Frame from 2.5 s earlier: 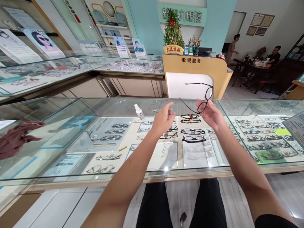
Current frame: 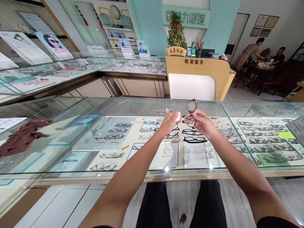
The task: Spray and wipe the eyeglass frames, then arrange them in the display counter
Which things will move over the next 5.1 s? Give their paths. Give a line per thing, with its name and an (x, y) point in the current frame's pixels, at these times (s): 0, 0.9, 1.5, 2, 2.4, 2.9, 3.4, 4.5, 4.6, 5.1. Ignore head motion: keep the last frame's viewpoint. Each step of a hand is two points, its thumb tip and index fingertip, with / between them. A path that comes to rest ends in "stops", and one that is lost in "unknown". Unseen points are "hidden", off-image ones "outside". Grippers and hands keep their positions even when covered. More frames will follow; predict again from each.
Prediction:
black round-framed eyeglasses: (191, 113) (195, 110) (196, 109) (196, 110) (197, 110) (196, 110) (197, 108) (193, 112) stops
small white spray bottle: (177, 118) hidden hidden (144, 112) stops
beige cleaning cloth: (167, 121) (167, 121) (167, 121) (170, 119) (169, 114) (181, 113) (185, 115) (189, 116) stops
right hand: (193, 114)/(194, 116) (197, 110)/(198, 112) (197, 109)/(199, 112) (197, 109)/(199, 112) (197, 109)/(200, 112) (198, 109)/(199, 113) (198, 108)/(199, 112) (195, 112)/(195, 114) (195, 112)/(195, 114) (192, 113)/(194, 116)

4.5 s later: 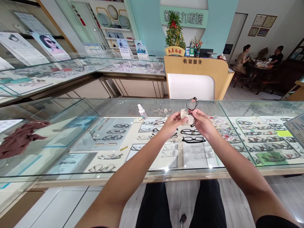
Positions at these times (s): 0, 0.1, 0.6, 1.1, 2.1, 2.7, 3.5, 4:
black round-framed eyeglasses: (191, 111) (192, 111) (190, 112) (189, 112) (183, 109) (187, 113) (188, 113) (193, 115)
left hand: (188, 118)/(187, 114) (189, 118)/(189, 115) (194, 121)/(191, 120) (192, 119)/(183, 116) (186, 113)/(181, 117) (190, 117)/(182, 121) stops
right hand: (193, 112)/(193, 114) (193, 112)/(193, 114) (191, 113)/(192, 116) (190, 114)/(192, 118) (187, 115)/(188, 114) (191, 111)/(193, 114) (186, 116)/(189, 116) (191, 111)/(195, 113)

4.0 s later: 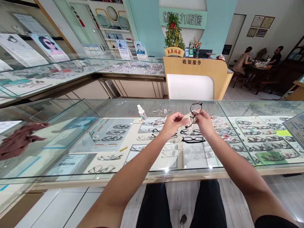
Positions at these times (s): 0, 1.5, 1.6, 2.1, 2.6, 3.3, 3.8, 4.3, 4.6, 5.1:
black round-framed eyeglasses: (193, 115) (189, 112) (189, 112) (187, 112) (189, 112) (189, 112) (194, 109) (185, 118) stops
beige cleaning cloth: (188, 120) (184, 119) (190, 123) (188, 124) (190, 124) (187, 122) (176, 113) (177, 116) (177, 118) (180, 115)
left hand: (191, 119)/(182, 120) (187, 115)/(182, 119) (191, 118)/(185, 121) (194, 121)/(189, 120) (191, 118)/(190, 122) (186, 112)/(187, 119) (168, 101)/(175, 105) unknown
right hand: (190, 111)/(195, 113) (192, 112)/(191, 115) (191, 113)/(191, 115) (190, 114)/(190, 116) (191, 112)/(191, 114) (190, 113)/(190, 115) (195, 109)/(196, 112) (185, 117)/(186, 121) (183, 120)/(186, 123) (185, 117)/(187, 121)

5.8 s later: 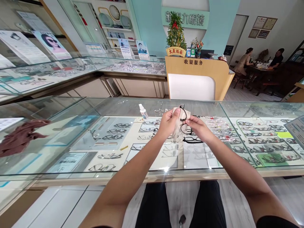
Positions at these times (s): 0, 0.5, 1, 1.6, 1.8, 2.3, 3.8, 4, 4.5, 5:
black round-framed eyeglasses: (184, 121) (184, 122) (186, 120) (183, 123) (185, 118) (197, 111) (191, 54) (192, 57) (194, 59) (193, 59)
beige cleaning cloth: (180, 118) (181, 117) (182, 116) (179, 121) (175, 120) (171, 114) (158, 72) (154, 75) stops
left hand: (182, 108)/(180, 117) (189, 113)/(182, 117) (185, 111)/(184, 113) (182, 108)/(179, 116) (173, 104)/(174, 113) (183, 111)/(174, 115) (182, 70)/(161, 46) (183, 72)/(162, 49) (184, 72)/(168, 53) (180, 71)/(167, 56)
right hand: (184, 120)/(182, 122) (184, 123)/(182, 122) (186, 118)/(187, 121) (183, 122)/(182, 123) (187, 118)/(188, 121) (198, 108)/(199, 113) (200, 72)/(210, 51) (203, 75)/(213, 54) (206, 73)/(214, 58) (207, 72)/(214, 54)

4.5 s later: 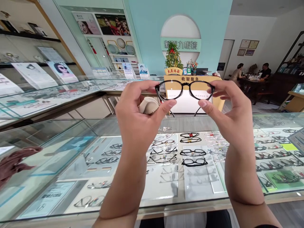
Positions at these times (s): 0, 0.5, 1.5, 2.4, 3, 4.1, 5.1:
black round-framed eyeglasses: (186, 89) (185, 89) (183, 87) (183, 88) (182, 85) (179, 83) (176, 81)
left hand: (177, 100)/(161, 85) (174, 99)/(161, 86) (177, 97)/(156, 86) (177, 99)/(159, 84) (170, 95)/(158, 81) (176, 92)/(144, 76) (164, 89)/(150, 75)
right hand: (199, 100)/(204, 86) (199, 101)/(204, 84) (202, 99)/(205, 84) (201, 101)/(199, 88) (198, 96)/(205, 79) (195, 94)/(201, 71) (207, 89)/(202, 75)

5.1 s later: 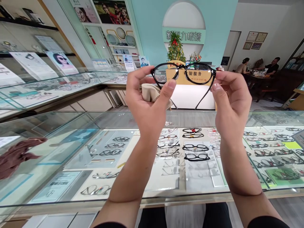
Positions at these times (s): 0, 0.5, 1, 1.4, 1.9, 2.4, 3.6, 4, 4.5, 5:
black round-framed eyeglasses: (182, 72) (182, 75) (183, 77) (183, 74) (181, 72) (181, 73) (189, 78) (190, 78) (188, 78) (187, 78)
beige cleaning cloth: (152, 93) (152, 96) (154, 97) (153, 93) (153, 93) (155, 97) (162, 97) (162, 96) (160, 98) (163, 100)
left hand: (170, 81)/(154, 65) (174, 84)/(151, 64) (180, 86)/(151, 67) (172, 88)/(151, 65) (172, 89)/(149, 61) (175, 90)/(148, 58) (183, 92)/(157, 63) (185, 94)/(161, 67) (182, 92)/(159, 66) (177, 80)/(163, 72)
right hand: (216, 81)/(211, 66) (209, 83)/(201, 79) (209, 81)/(200, 85) (214, 80)/(206, 77) (221, 83)/(212, 65) (218, 79)/(211, 68) (223, 78)/(212, 71) (221, 77)/(217, 75) (216, 78)/(207, 81) (224, 75)/(205, 77)

